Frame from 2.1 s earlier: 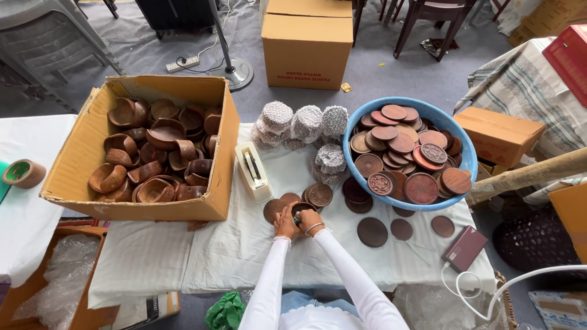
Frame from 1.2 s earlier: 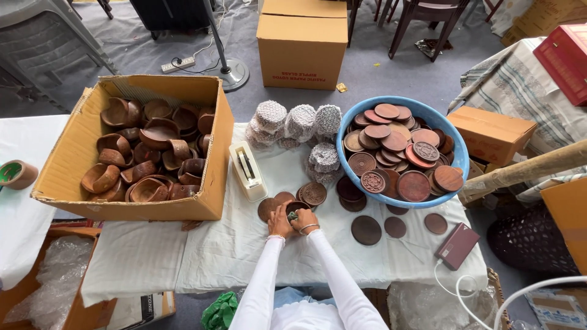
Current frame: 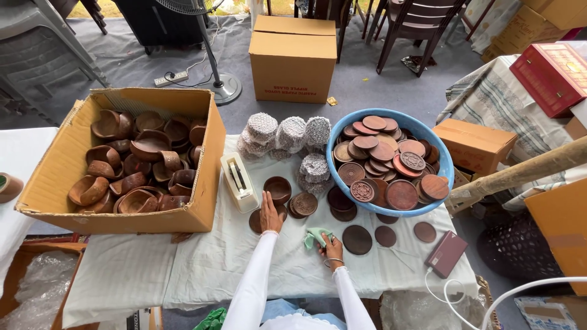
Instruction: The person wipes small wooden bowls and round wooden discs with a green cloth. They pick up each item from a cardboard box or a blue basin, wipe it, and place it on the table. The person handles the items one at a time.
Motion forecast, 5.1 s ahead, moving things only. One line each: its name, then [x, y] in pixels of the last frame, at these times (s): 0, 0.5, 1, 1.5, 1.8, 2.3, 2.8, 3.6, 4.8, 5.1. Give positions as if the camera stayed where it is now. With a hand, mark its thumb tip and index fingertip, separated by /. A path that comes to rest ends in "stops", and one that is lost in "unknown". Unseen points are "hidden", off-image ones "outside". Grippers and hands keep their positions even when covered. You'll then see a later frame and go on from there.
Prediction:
green cloth: [316, 237] [317, 236] [319, 239] [324, 240] [327, 240] [326, 241] [288, 226] [284, 240] [297, 228] [288, 224]
plain round wooden disc: [259, 222] [259, 222] [259, 222] [259, 222] [259, 222] [261, 233] [278, 239] [276, 236] [280, 230] [280, 231]
carved round wooden disc: [305, 204] [305, 204] [312, 217] [301, 223] [308, 226] [310, 237] stops
left hand: [282, 211]/[266, 190] [292, 230]/[281, 209] [302, 240]/[310, 219] [306, 217]/[299, 199] [322, 229]/[314, 206] [272, 229]/[264, 219] [272, 232]/[281, 228] [270, 233]/[281, 230] [275, 229]/[283, 226] [277, 228]/[284, 225]
right hand: [323, 232]/[320, 238] [323, 232]/[320, 237] [325, 234]/[322, 238] [332, 234]/[327, 238] [337, 235]/[331, 237] [337, 236]/[330, 237] [288, 231]/[290, 217] [292, 244]/[279, 233] [296, 240]/[286, 224] [290, 239]/[281, 220]

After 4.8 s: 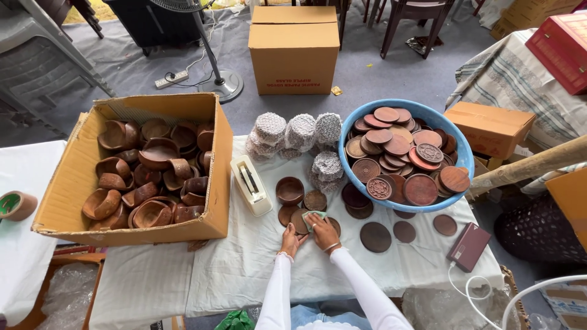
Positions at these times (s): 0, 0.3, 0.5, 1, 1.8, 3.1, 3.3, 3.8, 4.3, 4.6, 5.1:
green cloth: [313, 218] [304, 214] [310, 217] [311, 214] [305, 210] [308, 211] [308, 206] [312, 210] [299, 212] [305, 205] [309, 210]
right hand: [313, 230]/[302, 214] [306, 229]/[296, 211] [312, 232]/[297, 215] [311, 228]/[298, 212] [301, 224]/[295, 206] [299, 220]/[299, 202] [302, 223]/[298, 206] [299, 223]/[299, 206] [296, 226]/[287, 212] [311, 217]/[298, 203] [316, 213]/[304, 203]

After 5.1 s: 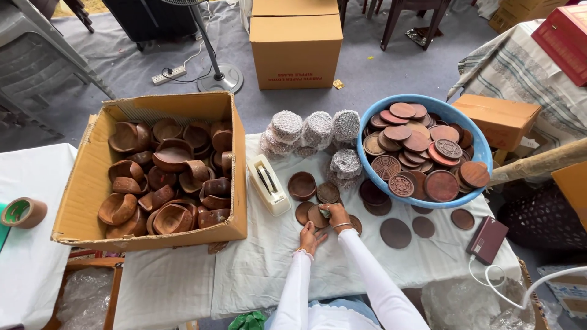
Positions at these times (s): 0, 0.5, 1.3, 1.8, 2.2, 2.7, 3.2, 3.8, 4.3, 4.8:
green cloth: [325, 213] [327, 215] [318, 211] [326, 204] [318, 210] [327, 194] [324, 204] [330, 198] [318, 201] [330, 187]
plain round wooden disc: [318, 216] [318, 216] [315, 221] [320, 212] [315, 212] [317, 197] [318, 206] [321, 193] [316, 205] [320, 197]
left hand: [311, 220]/[317, 217] [311, 219]/[317, 217] [312, 218]/[317, 213] [318, 217]/[316, 209] [317, 212]/[317, 204] [315, 203]/[315, 197] [321, 207]/[320, 198] [319, 199]/[316, 193] stops
right hand: [331, 215]/[319, 206] [330, 223]/[319, 212] [318, 230]/[308, 214] [330, 216]/[324, 200] [323, 211]/[315, 198] [328, 191]/[331, 184] [329, 207]/[319, 193] [332, 195]/[338, 186] [320, 205]/[313, 192] [328, 186]/[327, 180]

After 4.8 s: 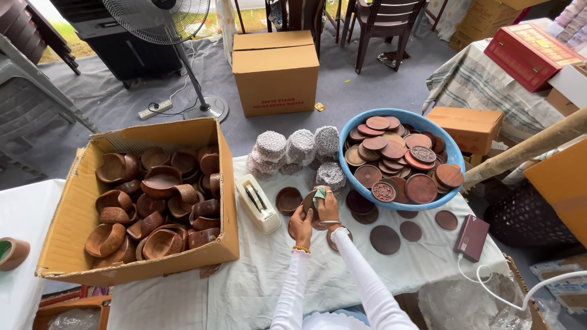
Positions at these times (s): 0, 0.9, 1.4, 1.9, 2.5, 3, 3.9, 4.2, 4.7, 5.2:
green cloth: [320, 194] [313, 200] [322, 212] [310, 220] [309, 215] [314, 212] [314, 202] [307, 212] [316, 218] [315, 214]
plain round wooden disc: [312, 205] [309, 207] [310, 213] [304, 223] [301, 217] [306, 212] [304, 200] [303, 214] [301, 203] [307, 206]
left hand: [311, 208]/[309, 202] [306, 207]/[305, 201] [307, 211]/[304, 208] [301, 226]/[301, 215] [297, 222]/[297, 210] [305, 209]/[304, 205] [302, 202]/[298, 200] [306, 217]/[304, 211] [299, 208]/[298, 206] [305, 211]/[304, 207]
right hand: [318, 193]/[316, 188] [312, 203]/[307, 195] [320, 210]/[322, 204] [308, 221]/[305, 210] [307, 216]/[305, 199] [312, 209]/[308, 201] [314, 202]/[312, 191] [311, 212]/[302, 201] [315, 214]/[315, 203] [313, 213]/[321, 194]

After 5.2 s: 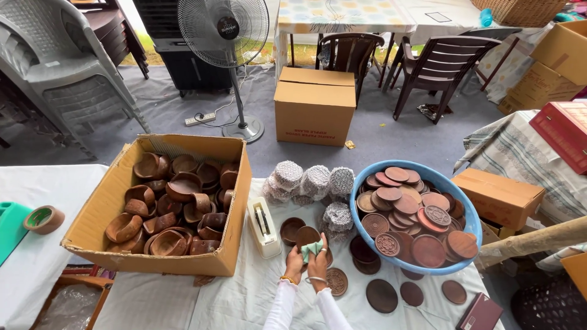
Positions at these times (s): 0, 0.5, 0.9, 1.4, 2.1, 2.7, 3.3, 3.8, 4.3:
green cloth: [312, 249] [322, 253] [319, 247] [330, 243] [315, 239] [319, 239] [319, 240] [316, 245] [322, 240]
plain round wooden disc: [308, 239] [314, 251] [313, 230] [319, 237] [310, 242] [313, 240] [313, 244] [310, 228] [315, 243]
left hand: [304, 244]/[305, 239] [313, 255]/[311, 249] [312, 235]/[308, 232] [315, 241]/[314, 233] [312, 249]/[312, 235] [314, 247]/[313, 234] [313, 249]/[313, 237] [311, 232]/[306, 225] [314, 253]/[314, 236]
right hand: [310, 248]/[322, 231] [322, 247]/[322, 241] [314, 247]/[320, 239] [331, 235]/[333, 231] [317, 233]/[317, 221] stops

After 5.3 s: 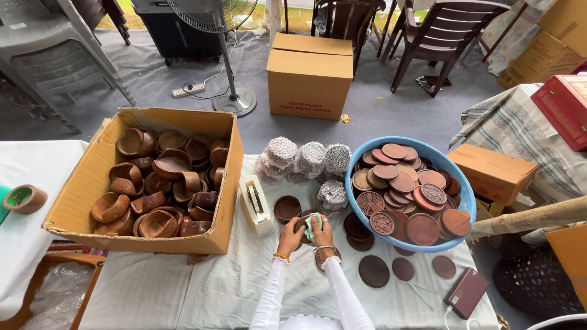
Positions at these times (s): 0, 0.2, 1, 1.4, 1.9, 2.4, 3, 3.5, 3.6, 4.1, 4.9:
green cloth: [313, 225] [304, 231] [314, 222] [299, 227] [307, 225] [301, 236] [315, 222] [312, 216] [309, 214] [299, 214] [299, 218]
plain round wooden disc: [304, 228] [300, 232] [302, 225] [288, 217] [294, 222] [290, 230] [285, 220] [302, 230] [299, 227] [285, 219] [287, 219]
left hand: [304, 225]/[303, 219] [300, 233]/[302, 220] [305, 225]/[301, 216] [287, 220]/[287, 218] [289, 217]/[292, 216] [288, 223]/[286, 223] [278, 215]/[278, 215] [297, 221]/[296, 222] [295, 220]/[296, 222] [279, 217]/[282, 216] [283, 214]/[282, 213]
right hand: [313, 218]/[311, 215] [302, 226]/[302, 216] [315, 213]/[312, 214] [299, 222]/[300, 218] [307, 216]/[302, 221] [299, 222]/[300, 234] [340, 211]/[318, 209] [317, 216]/[312, 210] [312, 217]/[307, 208] [296, 225]/[293, 214] [301, 224]/[301, 213]

